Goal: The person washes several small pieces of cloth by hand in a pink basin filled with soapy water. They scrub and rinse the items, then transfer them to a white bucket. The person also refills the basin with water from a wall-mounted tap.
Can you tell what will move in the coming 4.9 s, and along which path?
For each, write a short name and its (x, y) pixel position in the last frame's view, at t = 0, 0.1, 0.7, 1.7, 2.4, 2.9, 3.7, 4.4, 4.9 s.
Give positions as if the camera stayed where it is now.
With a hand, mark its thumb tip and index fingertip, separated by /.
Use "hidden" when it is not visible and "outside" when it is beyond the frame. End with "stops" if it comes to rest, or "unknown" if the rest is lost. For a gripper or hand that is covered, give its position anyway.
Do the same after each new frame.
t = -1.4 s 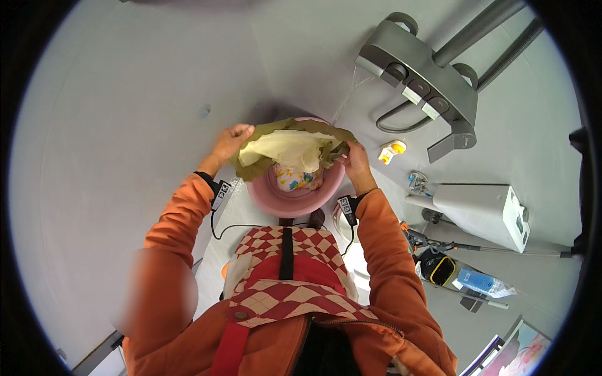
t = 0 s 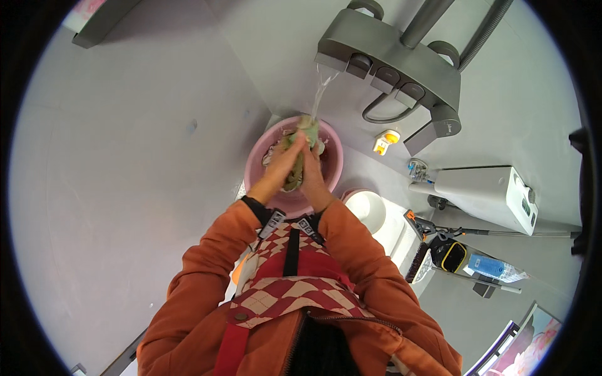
green patterned cloth: (303, 150) (306, 149) (302, 144) (295, 163) stops
left hand: (295, 133)/(297, 133) (303, 136)/(303, 137) (297, 117)/(299, 125) (308, 124)/(316, 125) (306, 119)/(320, 123) (244, 156)/(248, 152) (246, 173)/(247, 175) (270, 206)/(270, 205) (289, 216)/(285, 211)
right hand: (310, 144)/(311, 137) (308, 142)/(307, 138) (310, 143)/(312, 138) (332, 148)/(327, 148) (353, 144)/(350, 140) (401, 173)/(398, 168) (373, 265)/(381, 260) (342, 342)/(340, 339) (280, 330)/(274, 321)

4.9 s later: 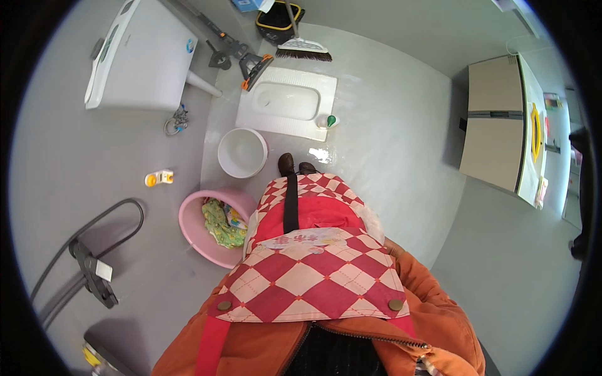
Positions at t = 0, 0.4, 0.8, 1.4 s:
detergent bottle with green cap: (326, 121) (326, 121) (327, 119) (388, 119)
left hand: (237, 251)/(240, 249) (231, 247)/(233, 246) (253, 242)/(251, 244) (279, 201)/(275, 201)
right hand: (356, 253)/(355, 249) (367, 180)/(364, 175) (325, 131)/(322, 127) (387, 133)/(390, 128)

